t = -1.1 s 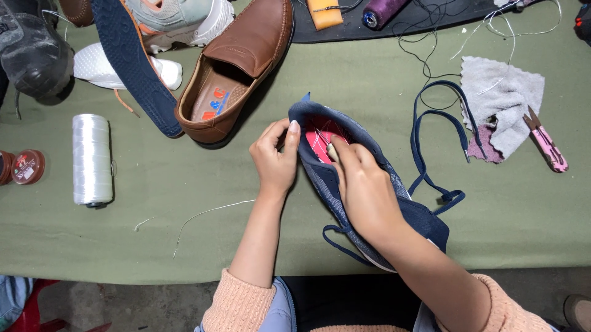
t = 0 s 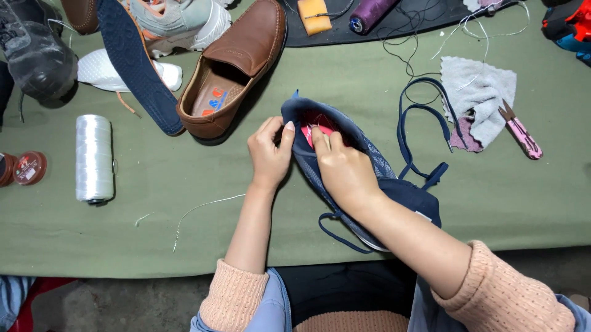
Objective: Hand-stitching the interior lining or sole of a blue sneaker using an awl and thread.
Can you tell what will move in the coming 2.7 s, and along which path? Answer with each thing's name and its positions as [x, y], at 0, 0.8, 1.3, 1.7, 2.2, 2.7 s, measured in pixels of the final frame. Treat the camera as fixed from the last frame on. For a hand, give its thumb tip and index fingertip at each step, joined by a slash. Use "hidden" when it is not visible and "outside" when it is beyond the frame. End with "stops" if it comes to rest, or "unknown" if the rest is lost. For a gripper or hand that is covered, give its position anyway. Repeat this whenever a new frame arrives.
right hand: [328, 151]/[317, 131] [315, 144]/[310, 125] [314, 142]/[308, 122] [315, 140]/[311, 121] [311, 138]/[307, 120] [322, 142]/[310, 122]

